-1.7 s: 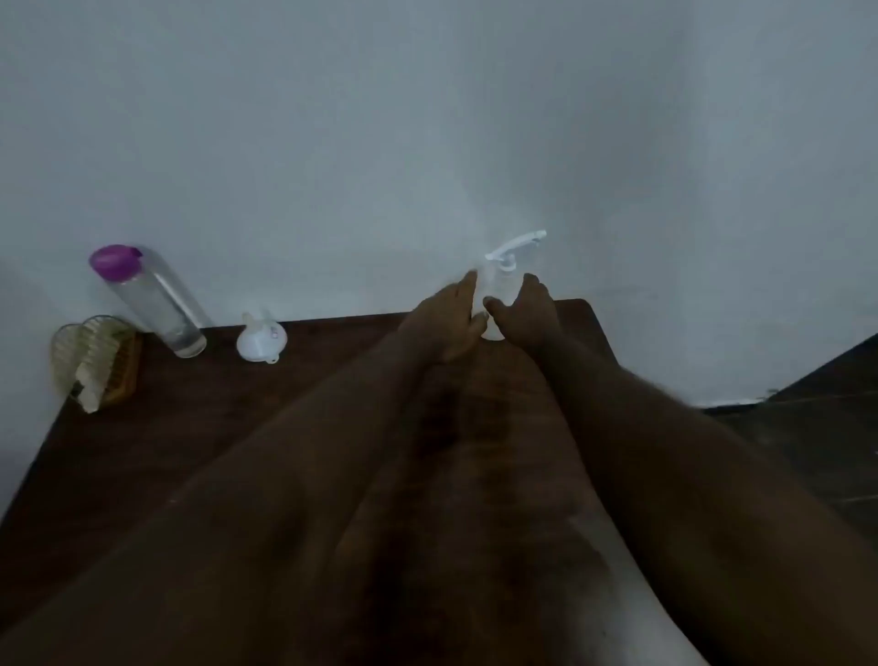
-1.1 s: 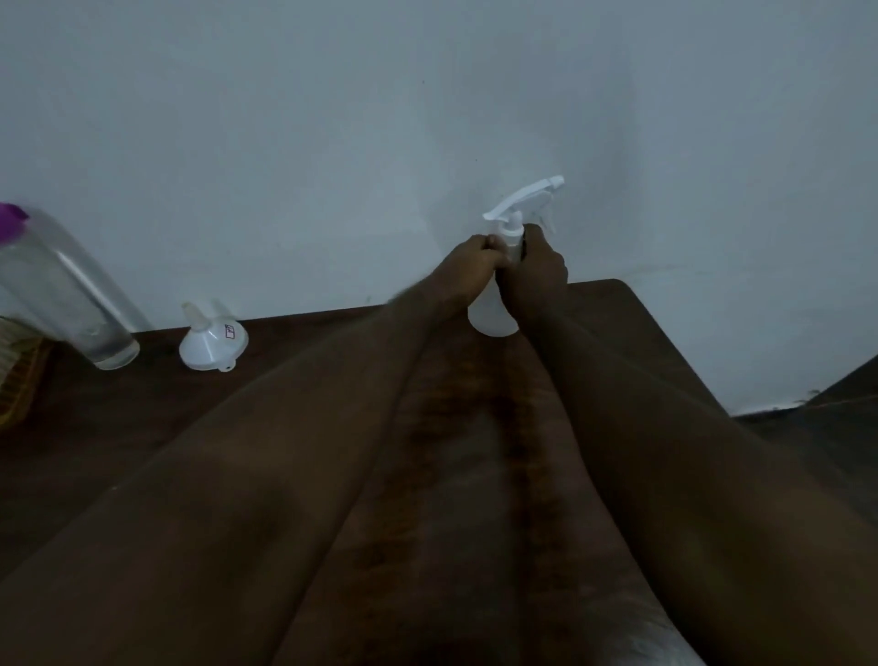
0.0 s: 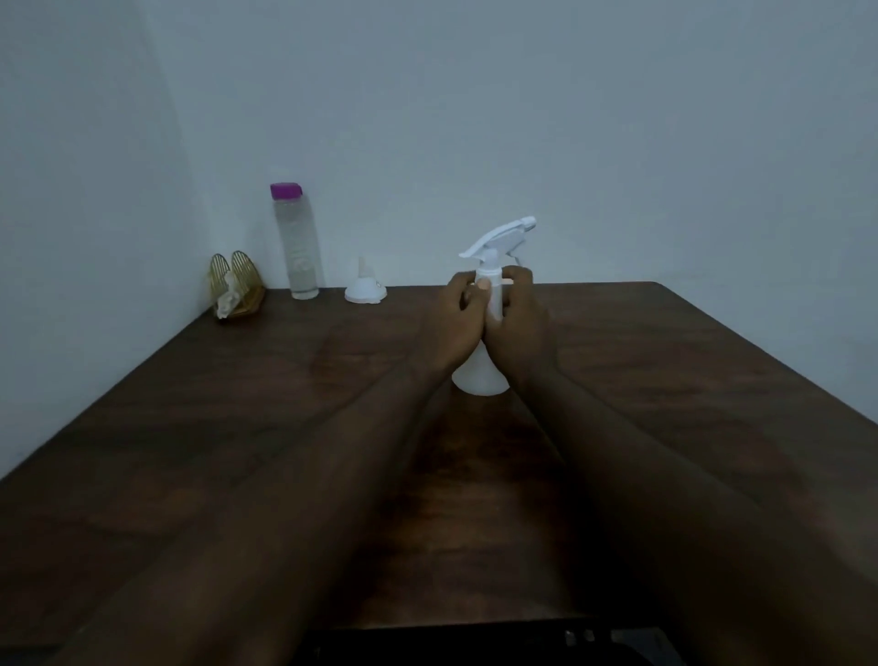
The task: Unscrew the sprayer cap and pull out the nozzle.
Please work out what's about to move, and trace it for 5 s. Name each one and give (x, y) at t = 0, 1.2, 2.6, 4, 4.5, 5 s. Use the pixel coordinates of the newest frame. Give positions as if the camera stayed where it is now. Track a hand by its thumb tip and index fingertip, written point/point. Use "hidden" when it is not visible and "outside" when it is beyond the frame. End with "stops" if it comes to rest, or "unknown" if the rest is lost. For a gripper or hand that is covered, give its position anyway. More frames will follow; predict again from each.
white trigger spray head with tube: (497, 244) (477, 245) stops
left hand: (481, 281)/(487, 281) (512, 322)/(431, 266) (500, 312)/(440, 261) (493, 307)/(429, 258) stops
right hand: (481, 288)/(495, 280) (481, 285)/(471, 286) (472, 280)/(491, 270) (475, 276)/(469, 274) (478, 282)/(474, 278) (480, 281)/(475, 279)

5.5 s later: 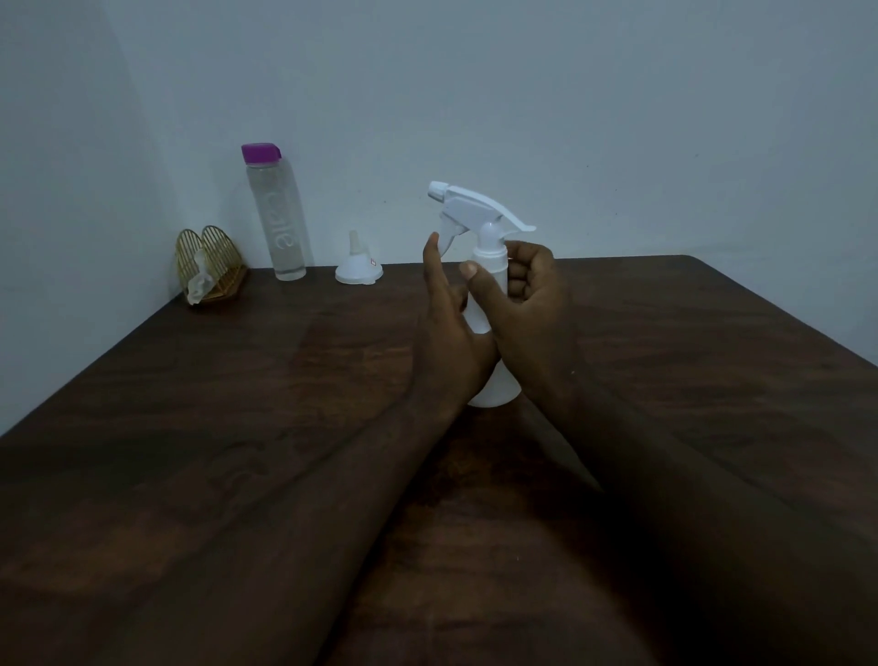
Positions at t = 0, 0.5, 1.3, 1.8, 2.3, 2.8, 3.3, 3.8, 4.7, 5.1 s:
translucent white spray bottle body: (490, 346) (490, 346) (490, 343) (496, 342) (483, 347) (477, 344) (471, 342) (445, 331) stops
white trigger spray head with tube: (479, 214) (479, 214) (478, 208) (480, 205) (474, 207) (535, 151) (632, 225) (634, 259) stops
left hand: (503, 304)/(430, 240) (506, 301)/(430, 237) (514, 299)/(421, 237) (526, 303)/(423, 235) (499, 310)/(432, 236) (498, 292)/(467, 262) (484, 288)/(462, 280) (448, 286)/(425, 259) (448, 282)/(419, 255) (450, 284)/(415, 249)
right hand: (470, 265)/(493, 249) (477, 260)/(490, 255) (485, 256)/(489, 251) (489, 250)/(483, 247) (464, 232)/(486, 220) (526, 192)/(531, 194) (584, 246)/(597, 242) (590, 275)/(585, 266) (614, 267)/(598, 258) (613, 261)/(596, 255)

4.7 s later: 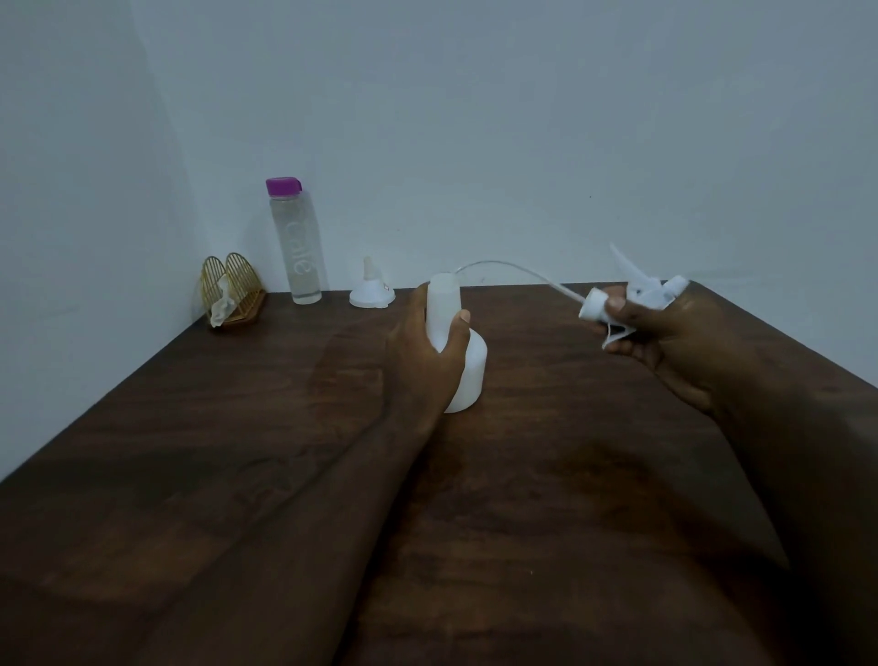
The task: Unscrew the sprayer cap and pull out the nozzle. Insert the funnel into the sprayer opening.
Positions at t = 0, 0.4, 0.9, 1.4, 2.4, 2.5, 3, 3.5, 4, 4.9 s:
white trigger spray head with tube: (638, 294) (633, 294) (642, 289) (641, 291) (647, 292) (666, 281) (723, 278) (602, 358) (609, 372) (609, 372)
left hand: (460, 309)/(433, 283) (462, 311)/(429, 278) (464, 312)/(425, 265) (464, 313)/(426, 270) (466, 314)/(425, 277) (464, 314)/(422, 277) (460, 322)/(415, 276) (384, 296)/(409, 301) (376, 296)/(414, 324) (321, 328)/(323, 323)
right hand: (617, 296)/(601, 286) (616, 290)/(599, 284) (624, 287)/(606, 286) (624, 291)/(602, 287) (629, 287)/(609, 284) (647, 276)/(627, 274) (715, 259)/(689, 263) (606, 372)/(599, 362) (482, 361)/(497, 317) (320, 314)/(340, 308)

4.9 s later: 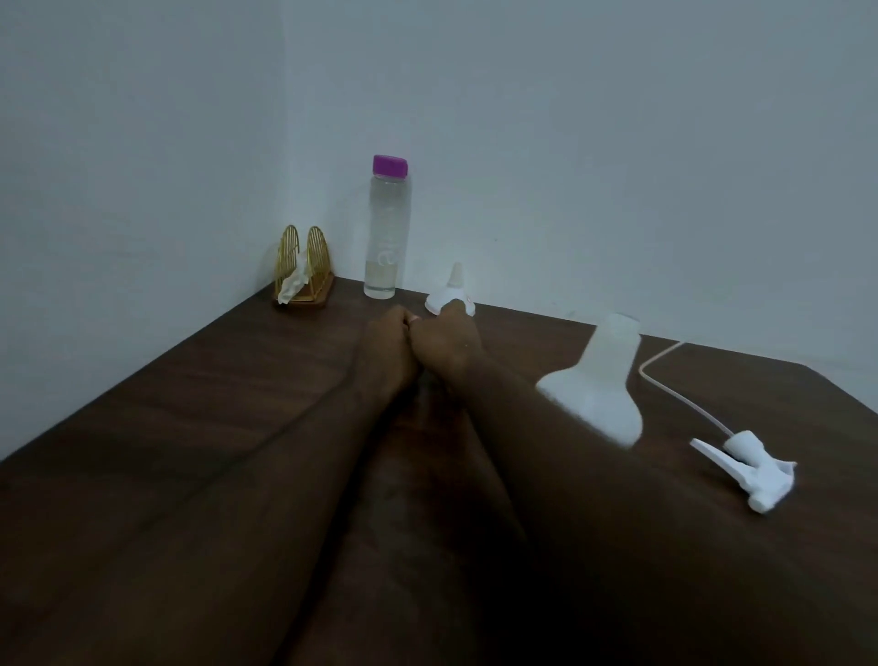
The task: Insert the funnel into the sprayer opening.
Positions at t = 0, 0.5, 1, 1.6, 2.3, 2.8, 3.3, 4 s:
white plastic funnel: (451, 295) (446, 294) (435, 295) (441, 266) (579, 252) (694, 242) (712, 255) (787, 305)
left hand: (411, 333)/(412, 327) (414, 322)/(414, 325) (399, 321)/(398, 304) (413, 325)/(440, 338) (504, 318)/(521, 334) (572, 216)/(587, 234) (592, 214)/(593, 241) (570, 385)/(565, 382)
right hand: (415, 317)/(433, 313) (424, 301)/(470, 296) (429, 301)/(459, 295) (398, 255)/(443, 286) (634, 236)/(620, 327) (689, 199)/(676, 171) (690, 219)/(693, 197) (617, 408)/(627, 370)

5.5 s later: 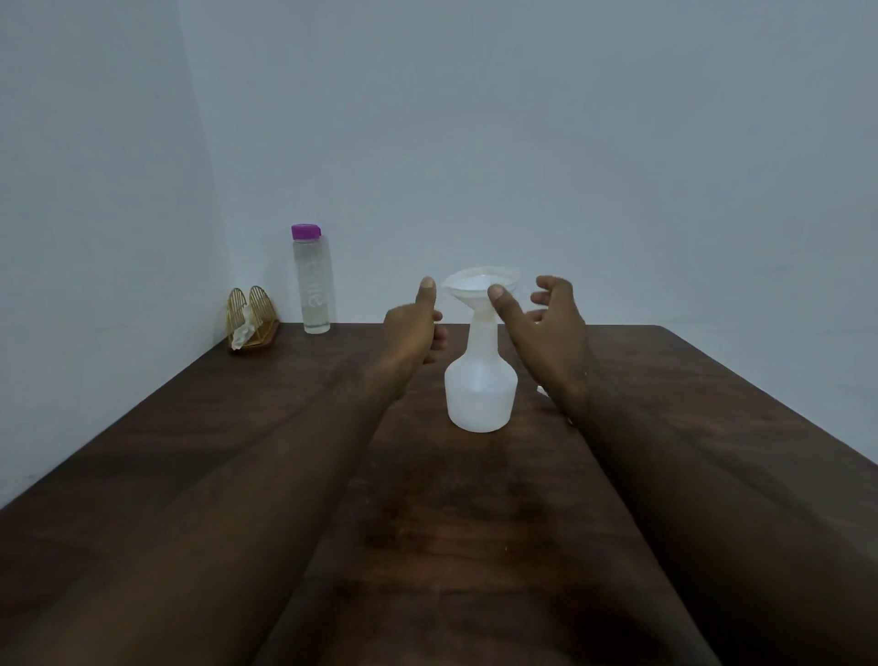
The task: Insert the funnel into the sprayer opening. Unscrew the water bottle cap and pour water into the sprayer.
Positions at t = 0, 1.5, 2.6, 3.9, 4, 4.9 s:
clear water bottle with lettering: (313, 283) (310, 271) (365, 344) (417, 397) (417, 400) (437, 392)
purple bottle cap: (306, 232) (302, 234) (358, 272) (424, 300) (423, 301) (448, 291)
left hand: (423, 277)/(442, 318) (310, 305)/(286, 291) (348, 364)/(342, 359) (460, 255)/(438, 296) (454, 258)/(435, 295) (464, 279)/(452, 270)
right hand: (495, 286)/(536, 275) (290, 281)/(322, 268) (344, 360)/(367, 343) (383, 347)/(389, 332) (383, 351)/(390, 328) (425, 332)/(439, 309)

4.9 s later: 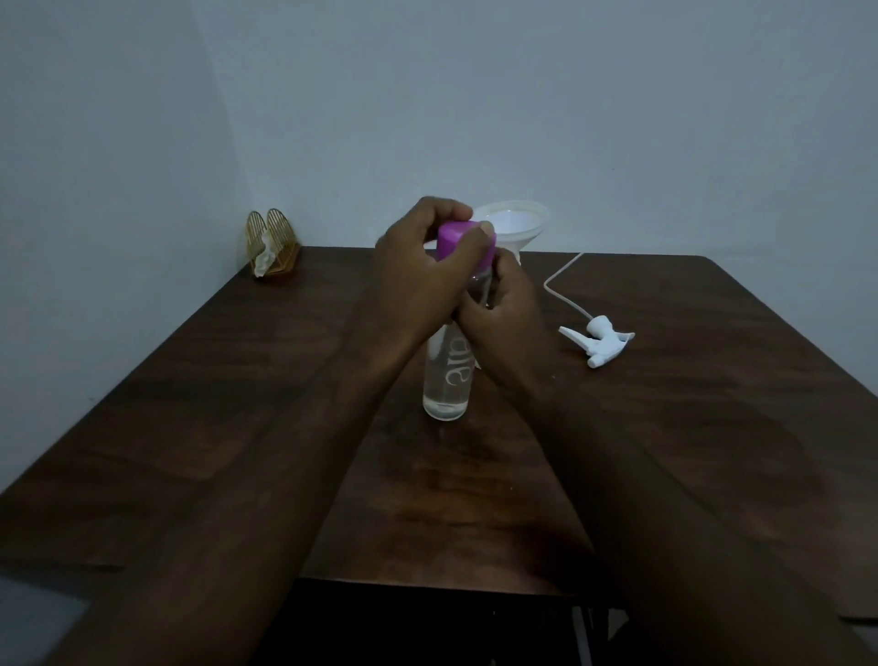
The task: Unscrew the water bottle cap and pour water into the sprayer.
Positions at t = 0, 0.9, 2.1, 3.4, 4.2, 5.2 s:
translucent white spray bottle body: (511, 317) (511, 317) (507, 335) (511, 394) (511, 383) (511, 383)
white plastic funnel: (512, 225) (512, 225) (511, 233) (520, 281) (530, 273) (522, 273)
clear water bottle with lettering: (451, 343) (391, 336) (390, 325) (390, 325) (390, 325) (389, 335)
purple bottle cap: (465, 242) (385, 239) (382, 239) (382, 239) (382, 239) (376, 234)
left hand: (484, 228)/(472, 215) (419, 253)/(382, 206) (500, 316)/(485, 296) (529, 347)/(525, 300) (514, 361)/(489, 295) (409, 247)/(378, 218)
right hand: (441, 283)/(457, 255) (367, 315)/(390, 276) (498, 342)/(514, 311) (511, 339)/(540, 268) (529, 301)/(591, 227) (351, 293)/(392, 255)

